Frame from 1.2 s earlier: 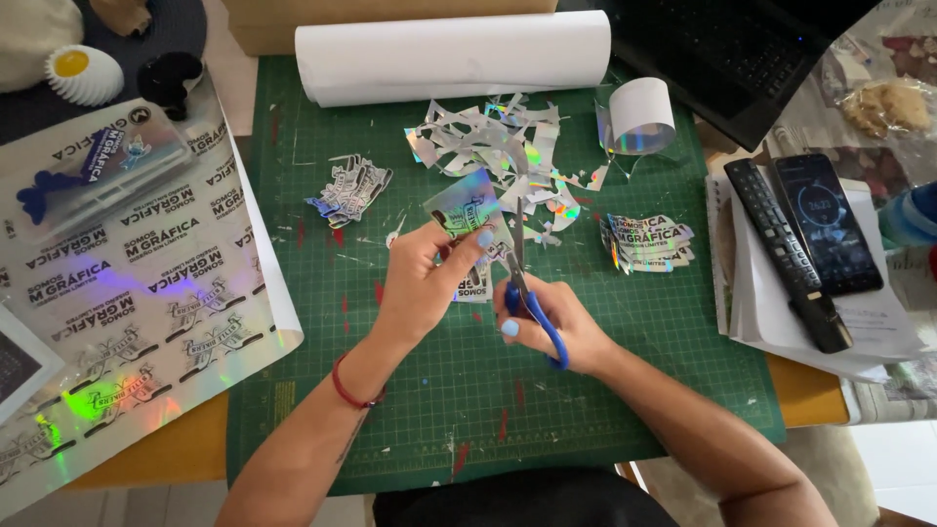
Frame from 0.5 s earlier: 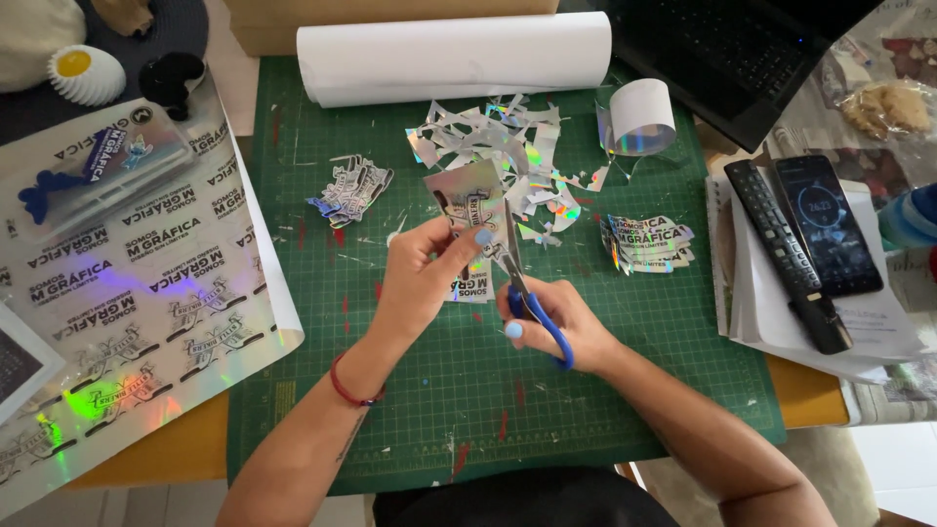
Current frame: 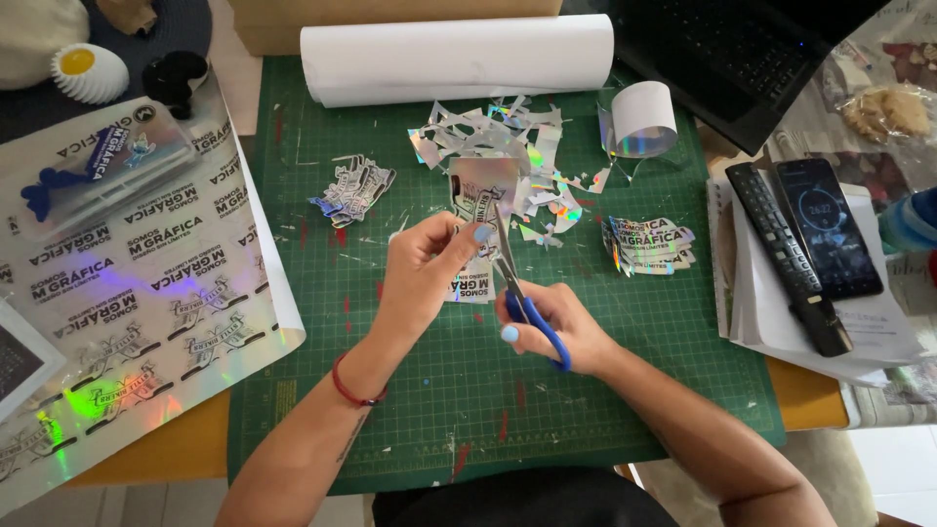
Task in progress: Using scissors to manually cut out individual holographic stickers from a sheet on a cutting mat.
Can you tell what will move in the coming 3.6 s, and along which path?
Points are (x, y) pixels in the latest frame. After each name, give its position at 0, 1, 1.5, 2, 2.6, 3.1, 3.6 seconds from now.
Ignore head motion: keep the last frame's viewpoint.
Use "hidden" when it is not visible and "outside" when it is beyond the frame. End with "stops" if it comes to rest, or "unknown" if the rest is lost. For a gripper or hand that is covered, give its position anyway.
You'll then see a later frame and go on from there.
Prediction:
small holographic sticker sheet piece: (482, 202) (508, 195) (510, 196) (516, 201) (531, 188) (540, 207) (540, 215)

